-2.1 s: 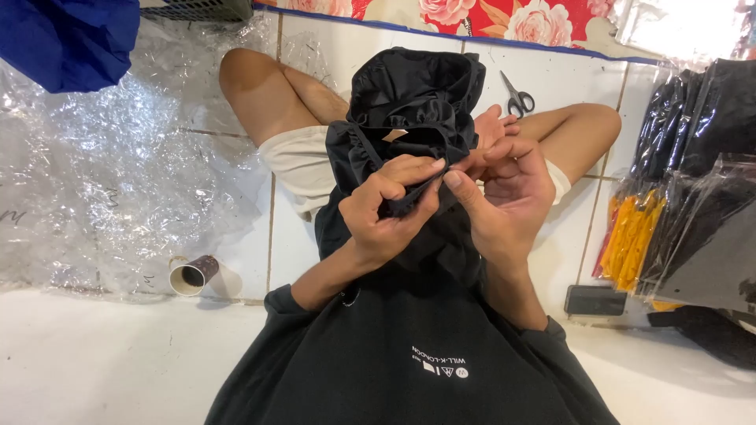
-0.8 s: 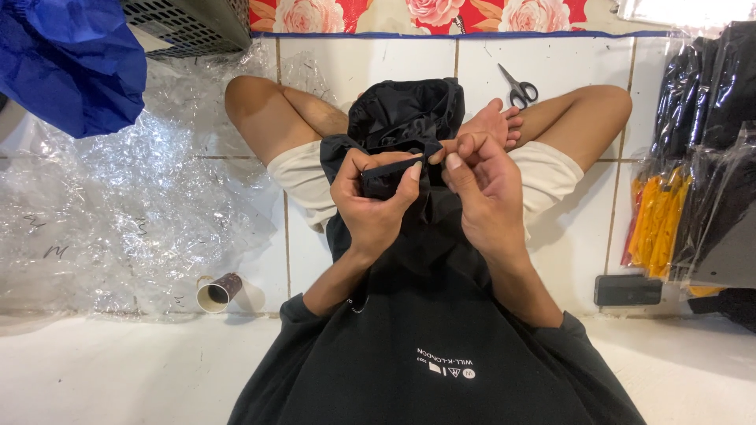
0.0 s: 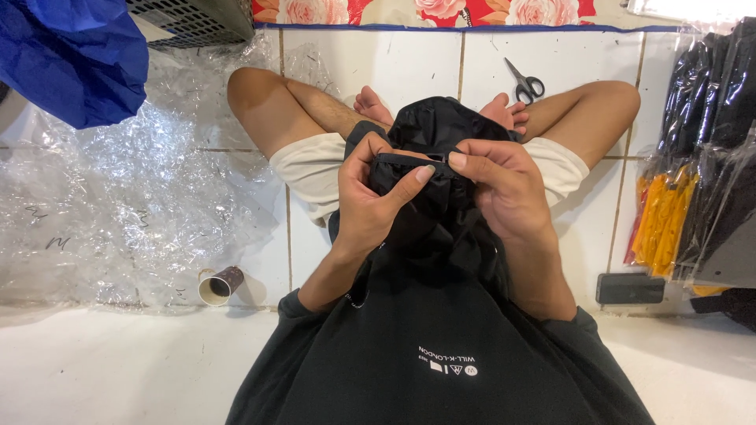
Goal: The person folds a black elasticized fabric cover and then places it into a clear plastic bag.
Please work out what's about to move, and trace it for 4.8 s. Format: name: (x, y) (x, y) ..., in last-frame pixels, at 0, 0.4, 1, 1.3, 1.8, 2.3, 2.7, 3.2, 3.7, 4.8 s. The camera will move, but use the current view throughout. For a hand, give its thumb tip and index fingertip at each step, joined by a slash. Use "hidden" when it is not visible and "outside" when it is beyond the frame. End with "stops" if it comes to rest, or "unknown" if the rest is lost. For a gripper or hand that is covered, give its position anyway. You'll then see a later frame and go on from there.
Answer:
black elasticized fabric cover: (431, 159) (433, 163) (437, 157) (433, 159) (433, 155) (429, 145) (428, 153) (432, 157) (431, 164) (416, 197)
left hand: (420, 174)/(387, 179) (426, 175)/(387, 183) (426, 180)/(383, 190) (429, 185)/(385, 187) (427, 175)/(388, 179) (430, 161)/(398, 177) (414, 166)/(392, 183) (417, 164)/(383, 166) (456, 199)/(440, 207) (370, 198)/(341, 193)
right hand: (455, 157)/(452, 171) (452, 159)/(447, 173) (444, 174)/(443, 179) (450, 168)/(449, 175) (445, 162)/(442, 171) (434, 167)/(438, 176) (451, 163)/(439, 178) (466, 142)/(479, 170) (456, 138)/(464, 172) (450, 216)/(425, 184)

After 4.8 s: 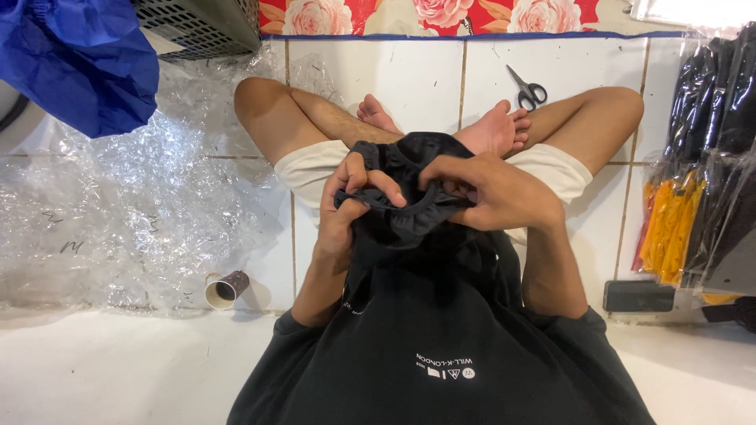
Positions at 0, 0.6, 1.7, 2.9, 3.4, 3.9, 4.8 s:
black elasticized fabric cover: (416, 198) (419, 198) (538, 103) (471, 118) (402, 88) (334, 60) (422, 65)
left hand: (370, 200)/(343, 195) (345, 186)/(321, 189) (352, 207)/(357, 192) (215, 137)/(216, 91) unknown
right hand: (451, 217)/(425, 185) (470, 208)/(469, 169) (592, 78)/(752, 65) (674, 136)/(754, 16) unknown

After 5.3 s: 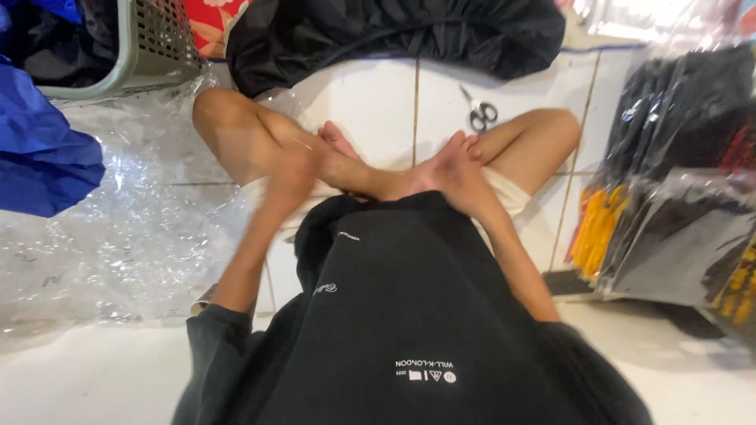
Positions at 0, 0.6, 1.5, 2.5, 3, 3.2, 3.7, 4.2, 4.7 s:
black elasticized fabric cover: (396, 29) (396, 29) outside (406, 16) (415, 13) (427, 13) outside outside outside
black-handled scissors: (478, 111) (478, 111) (559, 83) hidden hidden hidden hidden hidden hidden
left hand: (339, 177)/(337, 169) (320, 141)/(315, 133) (268, 68)/(257, 61) (229, 41)/(233, 38) (232, 73)/(234, 55) (217, 66)/(223, 48) (248, 56)/(227, 32) (310, 29)/(305, 20) outside
right hand: (442, 175)/(449, 163) (493, 114)/(514, 101) (544, 99)/(566, 69) (573, 53)/(578, 32) (554, 78)/(558, 67) (586, 67)/(584, 62) (547, 66)/(561, 62) (552, 69)/(560, 69) (556, 76)/(568, 62)

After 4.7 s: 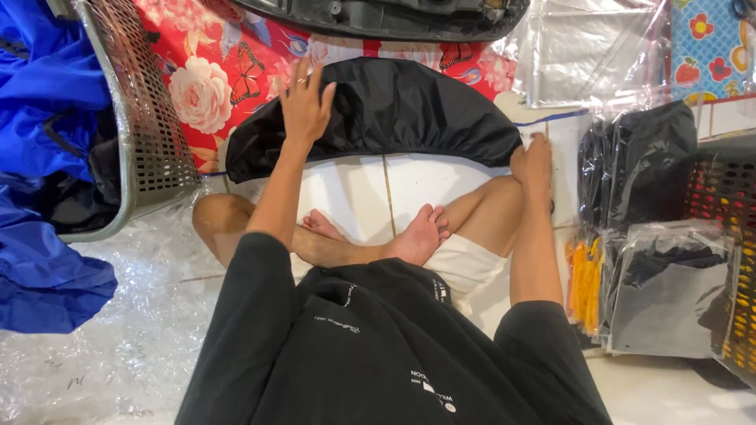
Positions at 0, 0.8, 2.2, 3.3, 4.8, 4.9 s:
black elasticized fabric cover: (376, 109) (362, 114) (342, 118) (355, 108) (362, 112) (364, 111)
left hand: (333, 87)/(318, 62) (261, 169)/(243, 151) (240, 148)/(222, 144) (382, 171)/(390, 145) (390, 183)/(392, 153) (392, 182)/(395, 152)
right hand: (523, 151)/(533, 136) (358, 73)/(362, 56) (363, 143)/(360, 142) (488, 170)/(502, 161) (495, 154)/(506, 150) (486, 160)/(500, 150)

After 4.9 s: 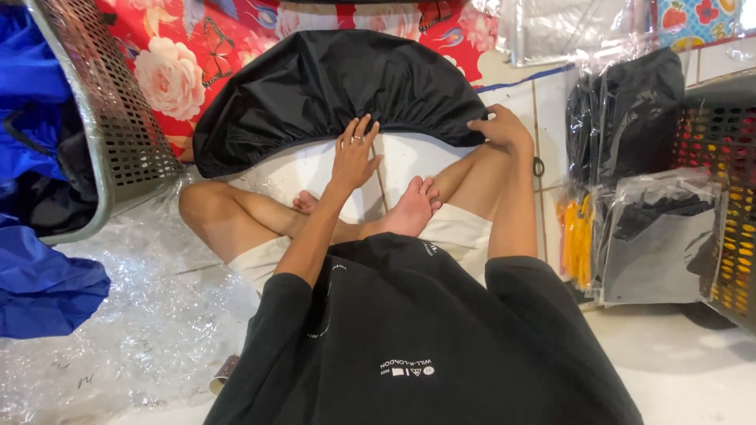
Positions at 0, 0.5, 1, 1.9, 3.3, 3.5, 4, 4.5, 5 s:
black elasticized fabric cover: (340, 86) (345, 91) (345, 90) (350, 94) (359, 95) (364, 98) (360, 102) (331, 98) (318, 97)
left hand: (378, 157)/(376, 125) (380, 160)/(374, 128) (380, 162)/(375, 127) (368, 145)/(378, 127) (473, 140)/(474, 131) (464, 147)/(470, 133) (474, 151)/(476, 129) (444, 105)/(434, 101) (419, 107)/(407, 108)
right hand: (472, 122)/(485, 110) (472, 143)/(495, 104) (472, 113)/(475, 105) (489, 146)/(492, 127) (496, 133)/(493, 123) (505, 132)/(494, 126) (492, 136)/(492, 134) (432, 149)/(463, 126) (400, 138)/(406, 130)

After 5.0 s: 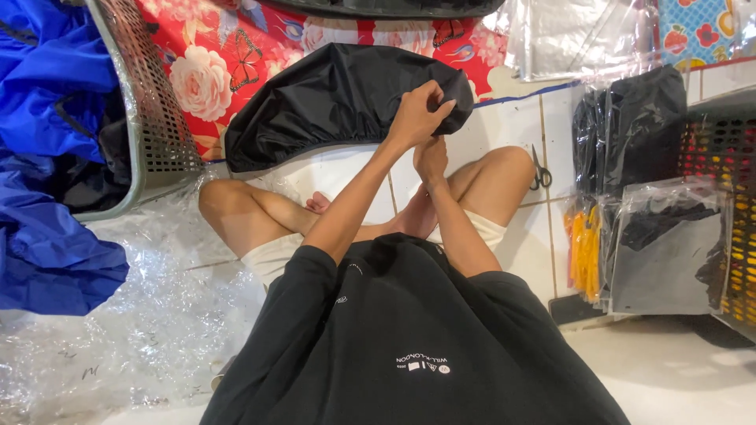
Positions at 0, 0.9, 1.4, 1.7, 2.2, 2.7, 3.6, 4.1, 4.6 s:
black elasticized fabric cover: (348, 97) (341, 108) (341, 109) (340, 108) (337, 108) (308, 99) (278, 88) (273, 102) (269, 115)
left hand: (449, 106)/(437, 107) (348, 129)/(342, 128) (348, 137)/(346, 134) (341, 129)/(337, 126) (394, 137)/(368, 109) (342, 168)/(326, 143) (330, 175)/(323, 177) (346, 179)/(342, 185) (336, 175)/(293, 141)
right hand: (423, 141)/(428, 134) (423, 145)/(421, 133) (420, 148)/(416, 141) (417, 144)/(414, 139) (409, 161)/(408, 154) (352, 186)/(352, 179) (276, 113)/(288, 107) (270, 139)/(273, 134) (282, 102)/(279, 99)

